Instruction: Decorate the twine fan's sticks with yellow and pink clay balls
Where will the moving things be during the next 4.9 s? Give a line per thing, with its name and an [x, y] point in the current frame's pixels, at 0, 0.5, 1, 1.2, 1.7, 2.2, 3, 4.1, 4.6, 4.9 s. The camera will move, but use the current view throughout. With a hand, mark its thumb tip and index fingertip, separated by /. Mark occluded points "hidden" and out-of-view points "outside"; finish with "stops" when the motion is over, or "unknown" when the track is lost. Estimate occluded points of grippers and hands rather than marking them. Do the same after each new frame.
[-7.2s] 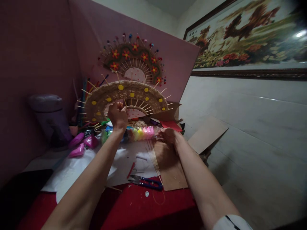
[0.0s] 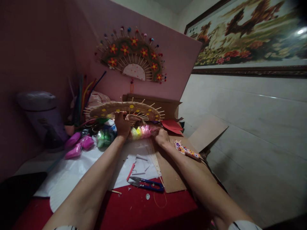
pink clay packet: [148, 130] [150, 131] [152, 131] [153, 131] [156, 132] [157, 136] [159, 134] [164, 140] [87, 145] [98, 155]

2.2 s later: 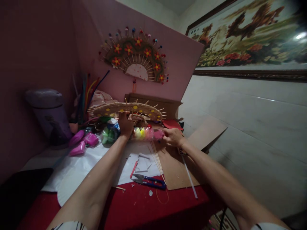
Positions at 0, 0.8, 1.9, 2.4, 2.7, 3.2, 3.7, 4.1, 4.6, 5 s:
pink clay packet: [158, 135] [160, 133] [166, 139] [90, 142] [102, 152] stops
right hand: [164, 136]/[165, 136] [166, 133]/[168, 135] [170, 137]/[175, 144] [120, 122]/[122, 130] [167, 126]/[168, 131] [163, 137]/[164, 143] [166, 142]/[163, 140] [158, 138]/[157, 137] [154, 136]/[155, 139] [153, 137]/[153, 139]

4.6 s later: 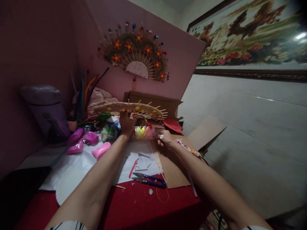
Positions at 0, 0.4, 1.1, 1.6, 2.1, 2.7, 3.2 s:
light pink clay packet: [151, 133] [151, 133] [154, 134] [152, 133] [154, 137] [154, 133] [87, 152]
right hand: [153, 135]/[155, 137] [153, 136]/[153, 137] [164, 139]/[163, 137] [154, 130]/[157, 136] [158, 145]/[159, 147] [161, 134]/[163, 136] [127, 135]/[130, 142]

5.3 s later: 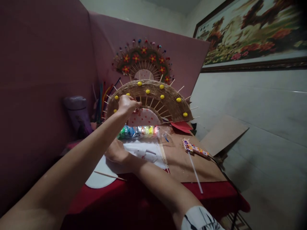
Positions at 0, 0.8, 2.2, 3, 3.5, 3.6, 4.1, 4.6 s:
twine fan with yellow clay balls: [148, 101] [142, 128] [139, 131] [139, 130] [139, 129] [139, 129] [140, 131] [138, 131]
magenta clay packet: [96, 135] [96, 135] [96, 135] [89, 135] [107, 110] [110, 114] [109, 118] [109, 118]
left hand: [142, 103]/[136, 104] [144, 129]/[142, 129] [130, 125]/[129, 126] [87, 132]/[82, 133] [106, 109]/[103, 111] [106, 108]/[104, 112] [120, 134]/[117, 135] [90, 150]/[90, 144]
right hand: [104, 148]/[104, 143] [123, 192]/[127, 182] [141, 152]/[141, 152] [141, 153]/[142, 150] [140, 153]/[142, 149] [140, 154]/[141, 149] [146, 151]/[147, 145] [150, 148]/[145, 140]

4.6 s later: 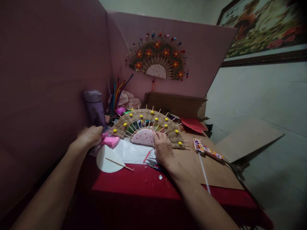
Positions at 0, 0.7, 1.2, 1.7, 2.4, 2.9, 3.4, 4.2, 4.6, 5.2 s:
pink clay packet: [111, 141] [111, 141] [111, 141] [111, 141] [111, 141] [111, 141] [119, 144] [133, 144] [142, 141] [147, 145]
light pink clay packet: [97, 142] [98, 137] hidden hidden [124, 98] hidden hidden hidden hidden hidden
left hand: [103, 138]/[103, 134] [100, 131]/[99, 131] [109, 136]/[105, 137] [106, 133]/[104, 134] [127, 105]/[122, 102] [115, 133]/[118, 135] [119, 142]/[120, 143] [131, 144]/[133, 139] [137, 144]/[139, 141] [147, 149]/[144, 145]
right hand: [157, 143]/[153, 135] [153, 142]/[153, 133] [153, 142]/[152, 133] [153, 143]/[152, 134] [152, 142]/[152, 133] [153, 142]/[152, 133] [156, 141]/[157, 135] [154, 137]/[151, 132] [155, 136]/[153, 135] [148, 143]/[147, 144]

